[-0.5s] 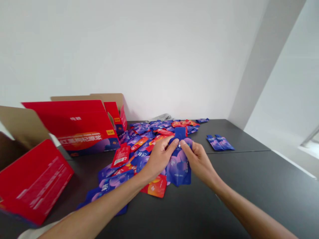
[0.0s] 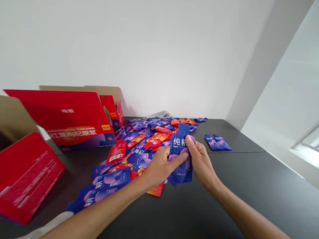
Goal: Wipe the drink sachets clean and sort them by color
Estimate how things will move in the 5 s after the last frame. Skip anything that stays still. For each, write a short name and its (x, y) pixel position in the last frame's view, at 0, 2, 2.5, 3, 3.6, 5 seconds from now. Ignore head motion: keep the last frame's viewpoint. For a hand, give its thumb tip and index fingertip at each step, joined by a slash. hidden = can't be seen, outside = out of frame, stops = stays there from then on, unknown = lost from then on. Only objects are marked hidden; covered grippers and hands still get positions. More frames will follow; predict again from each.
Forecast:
blue drink sachet: (180, 155) hidden hidden (166, 163) (172, 153) (228, 142)
left hand: (189, 153)/(187, 156) (171, 136)/(159, 158) (184, 135)/(173, 150) (177, 128)/(176, 140) (173, 124)/(165, 143) (167, 122)/(171, 121)

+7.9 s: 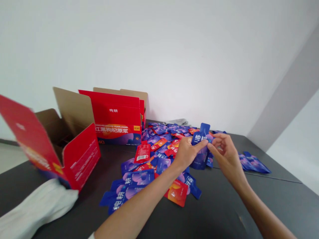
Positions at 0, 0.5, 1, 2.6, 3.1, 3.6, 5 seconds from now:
blue drink sachet: (201, 147) (207, 154) (200, 147) (264, 167) stops
blue drink sachet: hidden hidden hidden (201, 155) (196, 158) (201, 162) (198, 178)
left hand: (208, 140)/(201, 149) (209, 140)/(200, 153) (198, 134)/(193, 148) (191, 133)/(192, 130) (185, 128)/(185, 125) (204, 149)/(199, 143) (212, 155)/(197, 159)
right hand: (210, 145)/(212, 141) (211, 145)/(208, 149) (199, 153)/(194, 154) (268, 154)/(267, 159) (192, 160)/(194, 154) (209, 147)/(214, 153) (206, 162)/(209, 174)

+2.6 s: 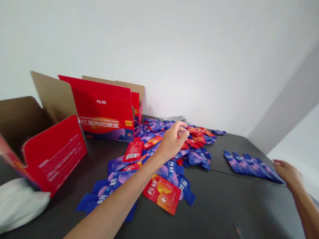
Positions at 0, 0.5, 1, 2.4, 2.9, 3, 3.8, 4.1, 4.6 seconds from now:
blue drink sachet: (197, 157) (192, 160) (198, 167) (196, 198) (220, 200) (230, 197) (248, 193) (253, 192) (253, 192)
left hand: (188, 132)/(189, 129) (181, 126)/(181, 122) (201, 150)/(196, 144) (211, 161)/(192, 164) (205, 164)/(197, 165) (199, 154)/(192, 158) (195, 148)/(194, 143) (182, 123)/(184, 117) (183, 127)/(186, 121)
right hand: (271, 159)/(269, 163) (188, 161)/(191, 154) (207, 148)/(212, 155) (203, 168)/(206, 182) (218, 180)/(224, 192) (229, 179)/(226, 183) unknown

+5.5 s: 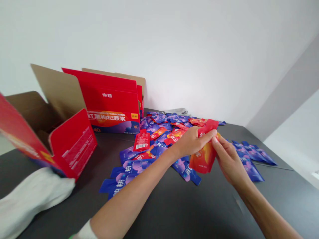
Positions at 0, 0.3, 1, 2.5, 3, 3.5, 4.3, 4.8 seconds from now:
red drink sachet: (204, 149) (205, 146) (212, 138) (262, 162) (260, 164) (258, 166) hidden hidden
left hand: (216, 131)/(206, 142) (215, 126)/(204, 139) (211, 125)/(207, 137) (210, 139)/(211, 131) (208, 138)/(210, 132) (205, 136)/(208, 130) (206, 137)/(208, 130) (194, 120)/(196, 113)
right hand: (210, 141)/(202, 136) (205, 149)/(199, 148) (214, 140)/(207, 144) (264, 156)/(266, 160) unknown

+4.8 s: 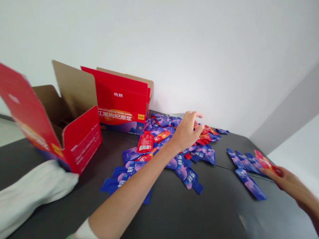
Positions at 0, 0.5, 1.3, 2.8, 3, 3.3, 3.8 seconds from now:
blue drink sachet: (177, 163) (177, 163) (207, 158) (261, 180) (263, 182) stops
left hand: (201, 126)/(204, 119) (196, 121)/(199, 115) (216, 166)/(208, 161) (208, 143)/(208, 141) (201, 132)/(202, 129) (192, 124)/(193, 121) (194, 129)/(195, 127)

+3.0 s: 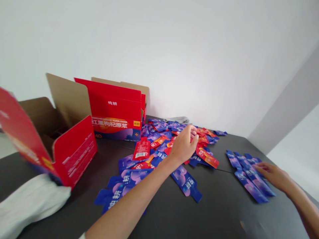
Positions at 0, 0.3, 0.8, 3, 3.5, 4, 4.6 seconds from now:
blue drink sachet: hidden (193, 160) (196, 155) (281, 191) (284, 193) stops
blue drink sachet: (186, 182) (186, 182) (186, 182) (186, 182) (186, 182) (195, 183) (215, 163)
left hand: (197, 135)/(198, 133) (188, 128)/(188, 125) (190, 133)/(191, 131) (205, 151)/(205, 150) (194, 134)/(195, 130) (210, 160)/(206, 153) (217, 158)/(215, 162)
right hand: (247, 164)/(247, 165) (196, 172)/(194, 162) (198, 158)/(195, 158) (277, 178)/(276, 182) (204, 181)/(198, 168) (203, 192)/(199, 182) (217, 158)/(212, 161)

